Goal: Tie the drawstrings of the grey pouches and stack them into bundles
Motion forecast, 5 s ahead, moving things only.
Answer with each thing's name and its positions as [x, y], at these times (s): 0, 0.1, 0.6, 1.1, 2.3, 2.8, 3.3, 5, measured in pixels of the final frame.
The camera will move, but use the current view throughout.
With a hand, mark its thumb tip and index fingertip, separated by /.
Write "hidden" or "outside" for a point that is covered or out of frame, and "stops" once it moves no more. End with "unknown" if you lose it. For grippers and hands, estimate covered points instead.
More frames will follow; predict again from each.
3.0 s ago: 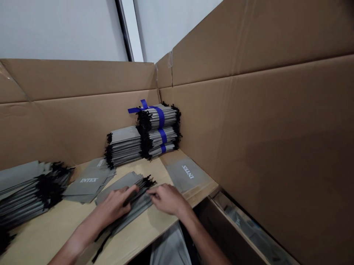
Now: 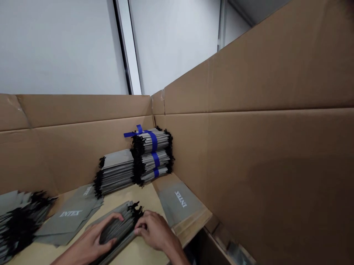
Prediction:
stack of grey INTEX drawstring pouches: [116, 230] [116, 229] [116, 229] [107, 240] [104, 234] [122, 231] [126, 235] [131, 238]
right hand: [136, 233]/[133, 233] [135, 231]/[132, 230] [138, 227]/[133, 226] [137, 225]/[133, 227] [148, 209]/[152, 196] [135, 221]/[137, 210] [135, 229]/[139, 215] [138, 235]/[138, 223]

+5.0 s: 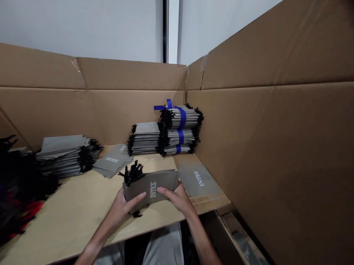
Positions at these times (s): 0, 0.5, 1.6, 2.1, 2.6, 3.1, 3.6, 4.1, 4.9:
stack of grey INTEX drawstring pouches: [152, 188] [151, 177] hidden [158, 161] [159, 161] [159, 162] [157, 166] [154, 173] [150, 186]
left hand: [145, 191]/[142, 183] [130, 171]/[137, 172] [131, 169]/[138, 169] [139, 179]/[135, 177] [141, 186]/[134, 182] [139, 189]/[133, 184] [128, 184]/[131, 184] [128, 189]/[131, 186] [125, 216]/[122, 217]
right hand: [157, 188]/[158, 181] [157, 173]/[160, 169] unknown

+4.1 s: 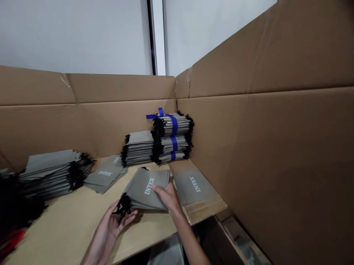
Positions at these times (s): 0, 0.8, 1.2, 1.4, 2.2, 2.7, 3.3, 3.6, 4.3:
stack of grey INTEX drawstring pouches: [149, 184] [145, 198] [146, 199] [146, 201] [146, 200] [145, 200] stops
left hand: [122, 204]/[125, 201] [120, 236]/[117, 237] [119, 237]/[117, 242] [120, 239]/[118, 245] [118, 234]/[116, 228] [115, 233]/[118, 232] [111, 233]/[111, 241] [112, 234]/[110, 244] [107, 202]/[108, 203]

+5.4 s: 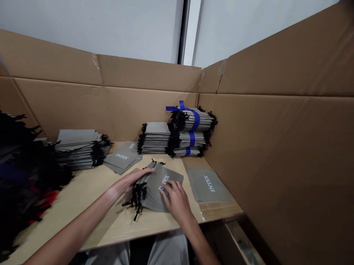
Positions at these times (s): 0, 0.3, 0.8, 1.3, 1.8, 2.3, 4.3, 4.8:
stack of grey INTEX drawstring pouches: [158, 188] [157, 183] [156, 179] [159, 187] [159, 188] [157, 187] hidden [179, 180]
left hand: [151, 168]/[151, 168] [155, 174]/[150, 165] [149, 185]/[139, 171] [154, 192]/[143, 175] [152, 193]/[145, 181] [150, 186]/[147, 177] [169, 171]/[164, 165] [167, 171]/[160, 165]
right hand: [163, 191]/[160, 185] [165, 188]/[172, 172] [167, 182]/[169, 176] [165, 187]/[167, 180] [163, 190]/[166, 180] [163, 184]/[165, 179] unknown

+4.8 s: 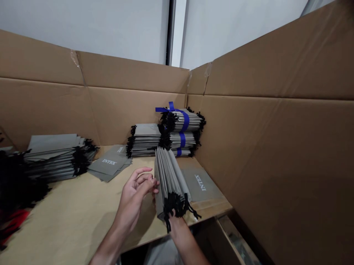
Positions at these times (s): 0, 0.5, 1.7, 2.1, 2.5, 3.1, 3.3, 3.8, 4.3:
stack of grey INTEX drawstring pouches: [171, 183] [152, 187] [154, 195] [155, 195] [152, 194] [152, 193] [149, 193] [139, 193] [141, 192]
left hand: [157, 177]/[150, 171] [132, 178]/[136, 178] [130, 202]/[133, 182] [128, 200]/[133, 182] [126, 201]/[130, 182] [123, 205]/[127, 181] [125, 201]/[124, 180] [133, 196]/[129, 181] [135, 202]/[130, 195]
right hand: [154, 220]/[153, 216] [162, 178]/[161, 175] [165, 186]/[160, 185] [164, 188]/[160, 187] [164, 188]/[160, 185] [163, 186]/[159, 185] [162, 188]/[158, 184] [156, 190]/[154, 185] [156, 191]/[156, 186]

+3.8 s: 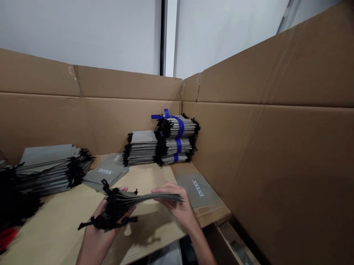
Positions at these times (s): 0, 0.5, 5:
stack of grey INTEX drawstring pouches: [136, 202] [138, 201] [154, 188]
left hand: [130, 205]/[126, 190] [132, 212]/[127, 205] [98, 201]/[100, 227]
right hand: [152, 198]/[151, 193] [153, 199]/[154, 194] [157, 191]/[156, 186]

